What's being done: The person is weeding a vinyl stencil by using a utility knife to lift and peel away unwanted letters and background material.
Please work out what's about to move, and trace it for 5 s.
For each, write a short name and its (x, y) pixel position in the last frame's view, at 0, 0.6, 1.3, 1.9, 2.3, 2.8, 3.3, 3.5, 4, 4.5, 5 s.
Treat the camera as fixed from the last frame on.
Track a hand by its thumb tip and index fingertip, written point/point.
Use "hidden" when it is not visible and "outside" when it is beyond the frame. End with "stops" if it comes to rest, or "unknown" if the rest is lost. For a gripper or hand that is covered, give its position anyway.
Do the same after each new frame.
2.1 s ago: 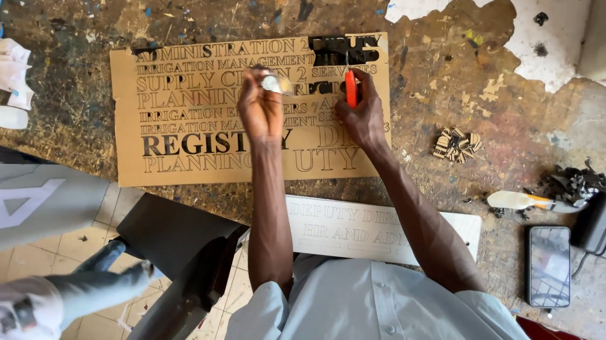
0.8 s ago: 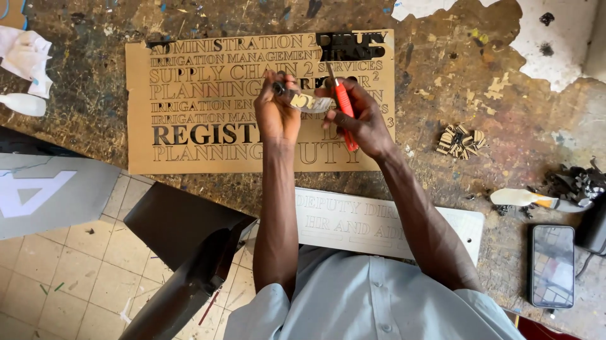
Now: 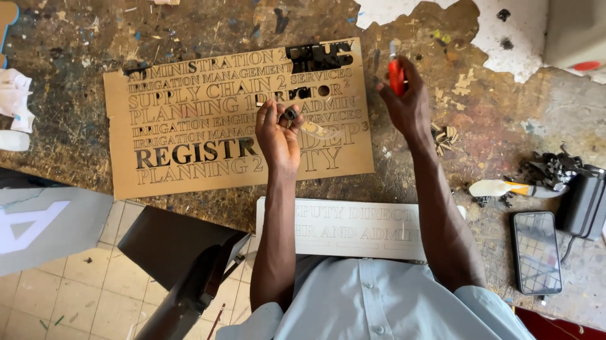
red utility knife: (396, 74) (406, 85) stops
strip of clear tape: (317, 130) (345, 128) (363, 143) (343, 146) (369, 141) hidden hidden hidden hidden hidden hidden
small black letter O: (290, 114) (337, 124) (439, 116) (435, 109) stops
left hand: (271, 104)/(275, 105) (324, 106)/(325, 109) (334, 112)/(333, 115) (296, 119)/(307, 120) (262, 118)/(271, 119) (285, 118)/(285, 117) (303, 123)/(299, 123) (293, 122)/(291, 115) (256, 109)/(254, 99) (261, 107)/(260, 111) (262, 104)/(262, 108)
right hand: (380, 83)/(395, 57) (342, 128)/(348, 114) (445, 119)/(430, 110) (351, 149)/(346, 145) (357, 122)/(348, 120) (357, 92)/(360, 76) (363, 87)/(368, 70) (380, 84)/(379, 64) (379, 94)/(378, 69) (378, 95)/(377, 71) (376, 97)/(368, 71)

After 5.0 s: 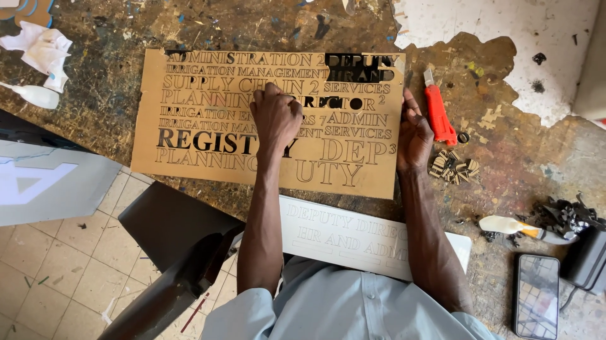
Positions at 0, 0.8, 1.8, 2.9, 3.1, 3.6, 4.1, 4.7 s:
red utility knife: (437, 109) (437, 109) (437, 109) (416, 107) (433, 108) (495, 109) (513, 132) (502, 132)
brown lettered stencil sheet: (269, 119) (269, 119) (268, 124) (269, 119) (278, 117) (313, 118) (331, 127) (329, 128)
left hand: (294, 104)/(293, 108) (295, 103)/(293, 109) (295, 106)/(292, 114) (298, 104)/(298, 109) (309, 104)/(308, 110) (350, 79)/(342, 56) (397, 78)/(382, 50) (404, 122)/(439, 63)
right hand: (409, 117)/(404, 90) (407, 119)/(400, 89) (409, 114)/(404, 89) (421, 104)/(418, 87) (397, 107)/(421, 84) (463, 110)/(475, 94) (482, 132)/(507, 103) (474, 133)/(492, 107)

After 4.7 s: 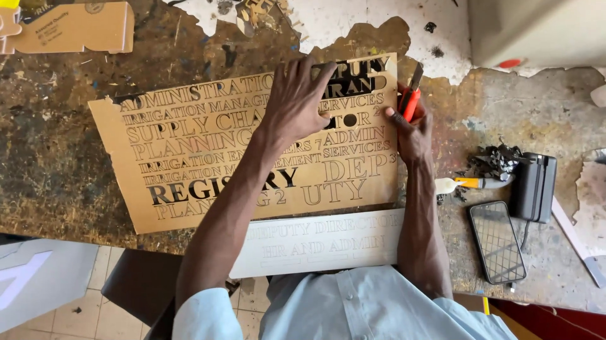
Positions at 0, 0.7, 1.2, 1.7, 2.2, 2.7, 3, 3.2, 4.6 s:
red utility knife: (411, 103) (382, 124) (380, 149) (379, 172) (360, 177) (349, 176) (350, 177) (350, 178) (345, 176)
left hand: (327, 119)/(332, 59) (331, 116)/(328, 57) (332, 91)/(327, 56) (335, 91)/(326, 62) (325, 83)/(325, 63) (324, 81)/(324, 66) (325, 82)/(323, 68) (325, 80)/(323, 68) (322, 73)/(317, 70)
right hand: (385, 112)/(396, 83) (375, 120)/(372, 103) (343, 122)/(354, 137) (346, 123)/(356, 137) (324, 127)/(340, 145) (319, 126)/(330, 147) (323, 124)/(335, 144) (321, 125)/(335, 145) (316, 123)/(329, 143)

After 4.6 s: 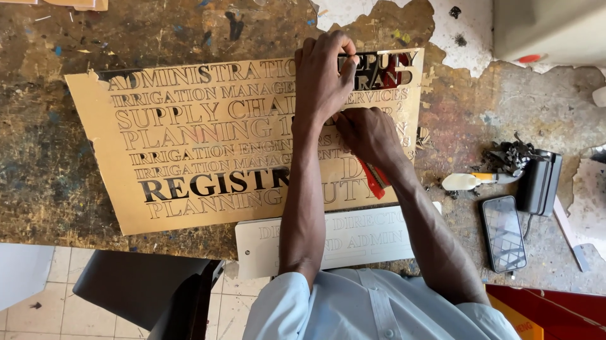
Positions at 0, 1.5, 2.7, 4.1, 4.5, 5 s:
red utility knife: (370, 175) (427, 146) (384, 66) (378, 129) (364, 142) (369, 149)
brown lettered stencil sheet: (254, 141) (257, 141) (272, 133) (261, 136) (257, 137) (254, 137)
left hand: (351, 60)/(348, 56) (355, 60)/(353, 54) (383, 96)/(361, 90) (370, 73)/(357, 75) stops
right hand: (340, 116)/(354, 139) (355, 126)/(366, 134) (395, 69)/(415, 39) (359, 133)/(356, 124) (362, 138)/(351, 123) (353, 132)/(355, 128)

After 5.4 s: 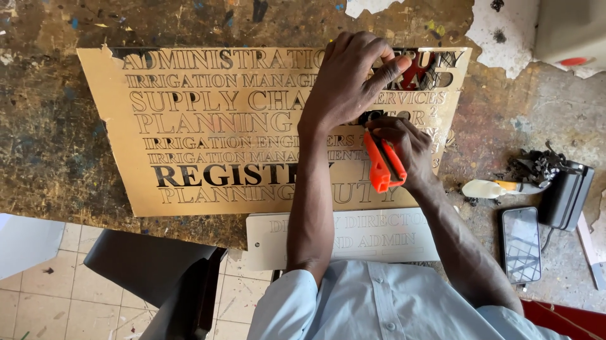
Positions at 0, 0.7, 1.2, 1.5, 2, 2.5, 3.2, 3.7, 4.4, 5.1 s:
red utility knife: (382, 159) (382, 139) (405, 110) (402, 94) (400, 94) (397, 104) (399, 93) (387, 82) (496, 117) (456, 109)
left hand: (405, 70)/(388, 68) (405, 71)/(387, 70) (401, 64)/(384, 66) (396, 60)/(387, 56) (393, 55)/(385, 58) (393, 54)/(388, 53) (395, 50)/(391, 41) (382, 57)/(384, 42) (398, 60)/(385, 64) (398, 63)/(381, 63)
right hand: (375, 131)/(379, 132) (374, 135)/(377, 120) (352, 124)/(361, 119) (348, 118)/(361, 111) (341, 110)/(357, 110) (340, 112)/(349, 115) (346, 122)/(351, 123) (343, 127)/(353, 122) (429, 126)/(453, 110) (398, 115)/(403, 109)

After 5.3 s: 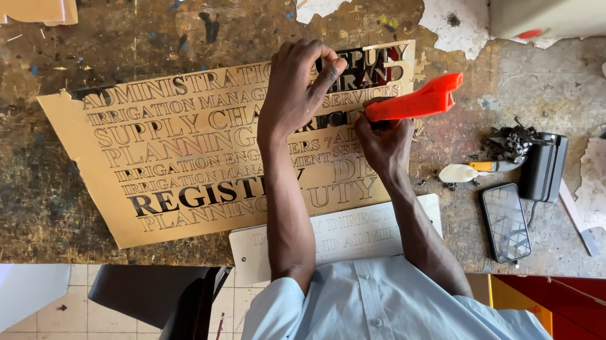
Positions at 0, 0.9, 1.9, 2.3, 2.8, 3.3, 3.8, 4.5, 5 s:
red utility knife: (412, 103) (399, 92) (441, 103) (454, 110) (446, 106) (437, 103) (482, 93) (478, 117) (481, 123)
brown lettered stencil sheet: (243, 144) (242, 145) (240, 143) (239, 142) (239, 141) (240, 142) (238, 143) (248, 141) (263, 151)
left hand: (343, 66)/(330, 68) (344, 66)/(332, 70) (341, 64)/(331, 62) (343, 62)/(331, 63) (342, 63)/(331, 63) (343, 62)/(331, 65) (342, 65)/(331, 65) (341, 63)/(331, 64) (325, 78)/(318, 66)
right hand: (358, 115)/(364, 106) (358, 121)/(360, 117) (382, 111)/(391, 104) (392, 114)/(401, 107) (391, 117)/(395, 112) (381, 119)/(388, 113) (414, 108)/(420, 103) (419, 112)/(423, 114) (428, 112)/(429, 108)

